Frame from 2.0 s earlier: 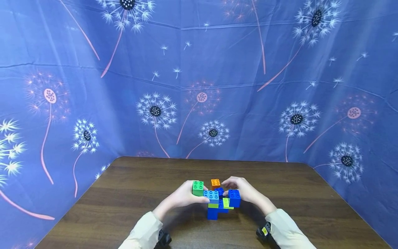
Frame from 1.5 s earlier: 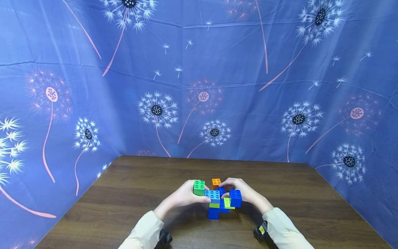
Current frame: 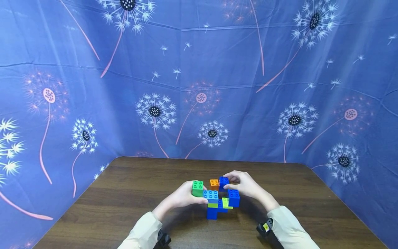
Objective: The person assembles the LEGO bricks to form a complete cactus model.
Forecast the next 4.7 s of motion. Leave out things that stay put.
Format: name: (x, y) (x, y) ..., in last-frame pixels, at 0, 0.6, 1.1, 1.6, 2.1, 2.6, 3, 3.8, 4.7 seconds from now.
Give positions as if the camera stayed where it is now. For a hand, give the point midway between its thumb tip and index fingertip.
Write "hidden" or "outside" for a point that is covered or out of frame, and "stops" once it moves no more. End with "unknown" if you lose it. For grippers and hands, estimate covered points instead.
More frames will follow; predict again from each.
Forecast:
dark blue square LEGO brick: (224, 183) (225, 181) (221, 181) (217, 183) (215, 186) (214, 189) stops
right hand: (228, 183) (228, 180) (225, 179) (221, 181) (219, 185) (217, 188) stops

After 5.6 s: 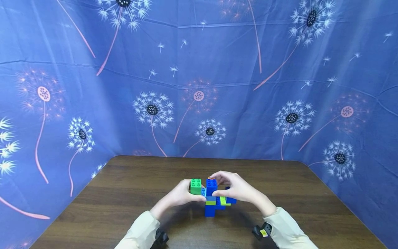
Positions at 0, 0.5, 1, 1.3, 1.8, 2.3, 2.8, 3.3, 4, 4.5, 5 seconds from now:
orange square LEGO brick: (211, 179) (211, 179) (211, 179) (211, 179) (211, 179) (211, 179) (211, 179) (212, 178) (217, 177) (220, 172) (222, 169)
right hand: (215, 188) (218, 185) (221, 181) (221, 179) (221, 177) (220, 178) (217, 182) (217, 185) (221, 179) (224, 173) (226, 169)

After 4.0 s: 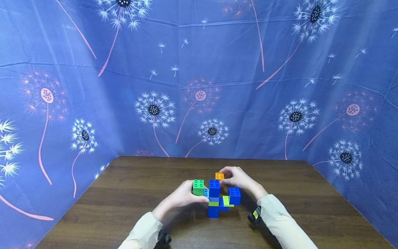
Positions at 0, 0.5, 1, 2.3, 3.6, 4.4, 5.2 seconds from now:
orange square LEGO brick: (220, 178) (222, 173) (225, 170) (218, 170) (214, 178) stops
right hand: (223, 180) (226, 173) (229, 170) (223, 169) (218, 177) stops

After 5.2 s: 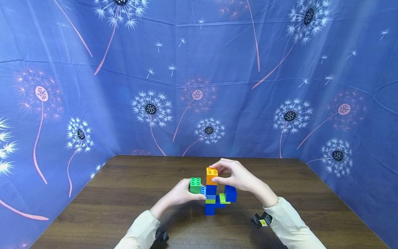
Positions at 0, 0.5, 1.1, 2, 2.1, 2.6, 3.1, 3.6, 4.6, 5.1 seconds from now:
multicolored LEGO cactus model: (211, 199) (211, 199) (210, 199) (211, 200) (210, 199) (211, 198) (210, 192) (210, 189) (209, 192) (210, 194)
dark blue square LEGO brick: (211, 189) (211, 190) (211, 190) (211, 190) (211, 190) (211, 189) (210, 182) (210, 179) (209, 180) (210, 183)
orange square LEGO brick: (211, 176) (211, 177) (212, 178) (212, 177) (212, 177) (212, 176) (210, 168) (210, 166) (209, 168) (209, 172)
left hand: (209, 196) (208, 195) (206, 194) (205, 195) (205, 195) (205, 194) (203, 186) (201, 179) (201, 183) (202, 186)
right hand: (215, 176) (215, 177) (214, 179) (215, 178) (215, 177) (231, 190) (229, 188) (227, 189) (227, 192) (228, 194)

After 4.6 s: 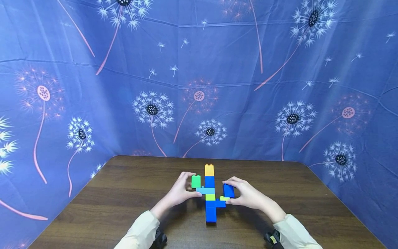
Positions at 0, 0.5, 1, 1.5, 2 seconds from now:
orange square LEGO brick: (210, 170) (210, 175) (209, 178) (209, 180) (209, 181)

